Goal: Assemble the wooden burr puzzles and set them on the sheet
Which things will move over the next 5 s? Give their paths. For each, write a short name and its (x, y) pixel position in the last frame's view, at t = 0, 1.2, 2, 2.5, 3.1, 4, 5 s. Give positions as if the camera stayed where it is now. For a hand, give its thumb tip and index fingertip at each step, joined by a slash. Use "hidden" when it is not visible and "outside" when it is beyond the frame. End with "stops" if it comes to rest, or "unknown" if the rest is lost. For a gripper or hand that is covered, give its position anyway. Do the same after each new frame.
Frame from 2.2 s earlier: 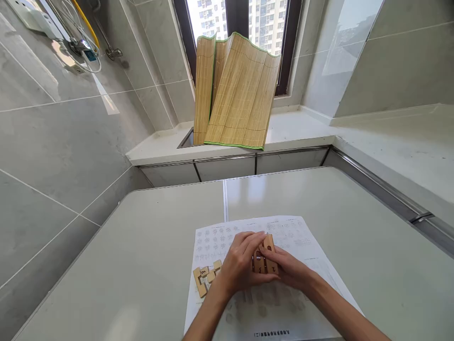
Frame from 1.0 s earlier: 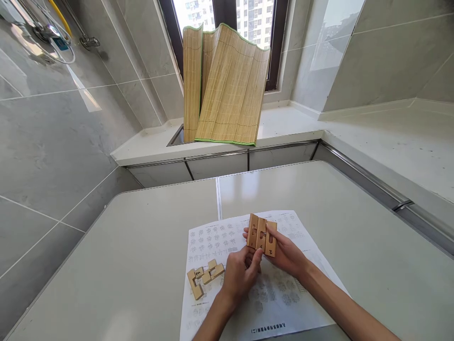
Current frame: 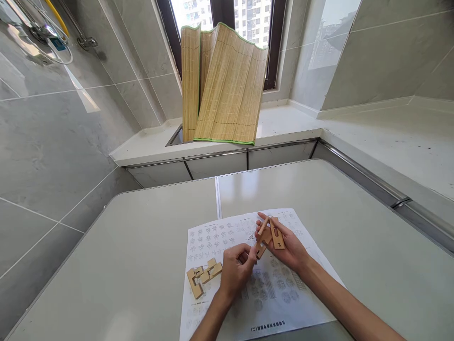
brown flat-slat wooden burr puzzle: (268, 237) (260, 244) (261, 241) (262, 240) (263, 241) (265, 239) (261, 244)
left hand: (256, 247)/(257, 264) (236, 236)/(241, 246) (244, 238)/(245, 245) (245, 239)/(244, 246) (246, 240)/(245, 247) (250, 239)/(249, 247) (260, 245)/(262, 249)
right hand: (270, 218)/(261, 214) (266, 220)/(260, 232) (270, 221)/(260, 232) (272, 220)/(259, 226) (272, 220)/(261, 230) (272, 219)/(261, 225) (262, 225)/(251, 223)

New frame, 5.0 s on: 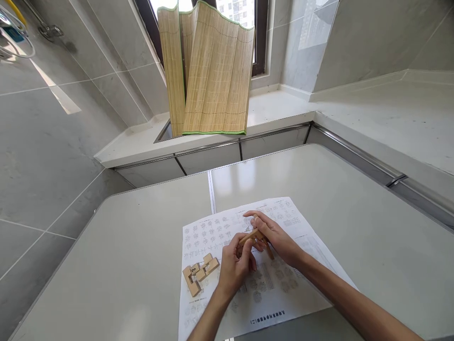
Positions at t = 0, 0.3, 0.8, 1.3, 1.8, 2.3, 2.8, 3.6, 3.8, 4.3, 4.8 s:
brown flat-slat wooden burr puzzle: (254, 237) (254, 230) (244, 221) (248, 225) (244, 227) (242, 230) (240, 228) (234, 225) stops
left hand: (253, 238)/(257, 241) (246, 233)/(252, 237) (237, 230)/(242, 232) (244, 232)/(248, 232) (241, 230)/(246, 234) (242, 231)/(246, 237) (239, 229)/(246, 238) (231, 227)/(240, 229) (230, 227)/(238, 228) stops
right hand: (254, 218)/(244, 217) (259, 213)/(246, 225) (254, 220)/(265, 236) (259, 223)/(273, 234) (252, 229)/(270, 241) (251, 227)/(266, 244) (251, 222)/(264, 240) (256, 214)/(258, 223) (255, 217)/(254, 218) (260, 208)/(260, 225) (266, 205)/(254, 213)

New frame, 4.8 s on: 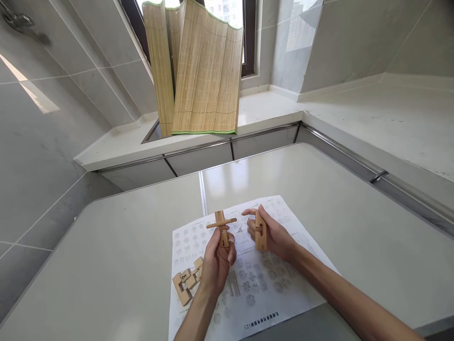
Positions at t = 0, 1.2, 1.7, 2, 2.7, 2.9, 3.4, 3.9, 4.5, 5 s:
brown flat-slat wooden burr puzzle: (223, 225) (229, 226) (229, 229) (231, 231) (237, 232) (238, 231) (235, 229) (256, 206) (269, 201) (269, 200)
left hand: (219, 229)/(227, 229) (226, 233)/(233, 238) (227, 234)/(233, 248) (232, 236)/(238, 246) (243, 246)/(249, 255) (243, 248)/(249, 256) (230, 239)/(241, 252) (230, 236)/(240, 248) stops
right hand: (257, 206)/(245, 215) (246, 220)/(241, 219) (244, 224)/(240, 222) (241, 226)/(239, 226) (240, 231)/(240, 227) (240, 230)/(241, 229) (241, 229)/(243, 233) (259, 206)/(265, 209) (274, 200)/(280, 206) (260, 209)/(259, 212)

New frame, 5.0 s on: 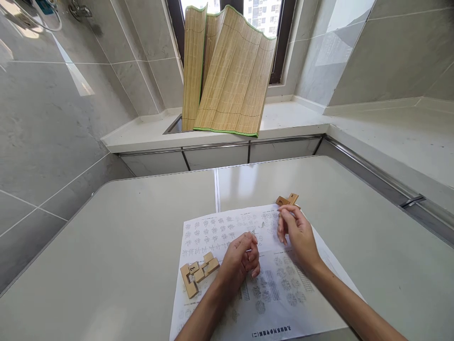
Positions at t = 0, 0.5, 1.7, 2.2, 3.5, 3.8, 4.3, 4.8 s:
pale notched-block wooden burr puzzle: (199, 274) (199, 274) (203, 272) (224, 267) (260, 227) (257, 225) stops
left hand: (254, 232)/(255, 246) (278, 257)/(272, 265) (204, 282)/(196, 265) (223, 277)/(216, 257) (236, 225)/(238, 217) (237, 215)/(246, 216) (250, 229)/(250, 213) (253, 232)/(243, 212)
right hand: (282, 209)/(279, 214) (255, 234)/(254, 241) (255, 237)/(250, 242) (247, 255)/(239, 244) (271, 212)/(275, 236) (266, 216)/(264, 232) (265, 216)/(256, 221) (266, 216)/(260, 223)

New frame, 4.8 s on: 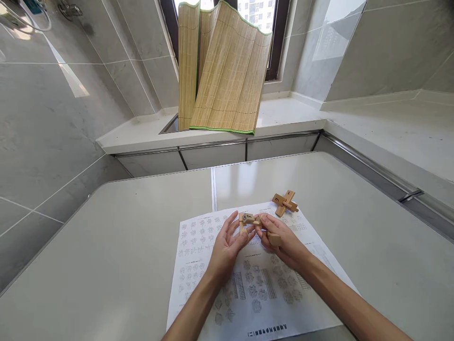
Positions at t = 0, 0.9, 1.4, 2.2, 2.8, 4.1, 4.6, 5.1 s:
pale notched-block wooden burr puzzle: (250, 223) (248, 228) (248, 230) (249, 235) (247, 230) (243, 224) (247, 228) (249, 229)
left hand: (248, 232)/(239, 211) (255, 239)/(244, 213) (254, 239)/(246, 215) (246, 228)/(248, 221) (241, 225)/(243, 217) (252, 235)/(237, 215) (257, 241)/(242, 216) (260, 244)/(245, 219)
right hand: (261, 214)/(255, 222) (254, 223)/(253, 228) (254, 223)/(260, 234) (253, 224)/(255, 233) (259, 217)/(258, 225) (255, 224)/(256, 223) (257, 224)/(253, 223) (257, 225)/(253, 221)

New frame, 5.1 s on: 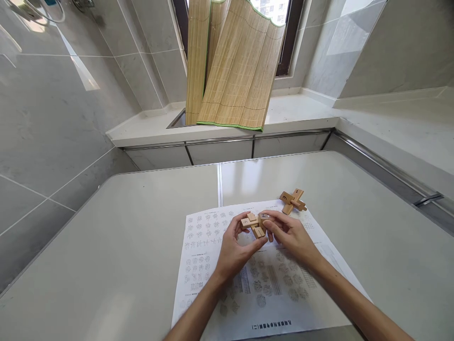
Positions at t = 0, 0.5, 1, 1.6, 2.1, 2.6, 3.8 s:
pale notched-block wooden burr puzzle: (255, 224) (255, 224) (257, 226) (258, 230) (256, 227) (258, 228) (276, 202)
left hand: (266, 239)/(252, 214) (265, 237)/(253, 215) (270, 242)/(256, 218) (274, 247)/(260, 220) (269, 243)/(255, 216) (269, 246)/(257, 214) (259, 231)/(252, 215)
right hand: (264, 221)/(259, 217) (263, 219)/(258, 217) (263, 220)/(255, 218) (263, 222)/(254, 223) (264, 218)/(262, 222) (265, 216)/(263, 222) (278, 206)/(277, 202)

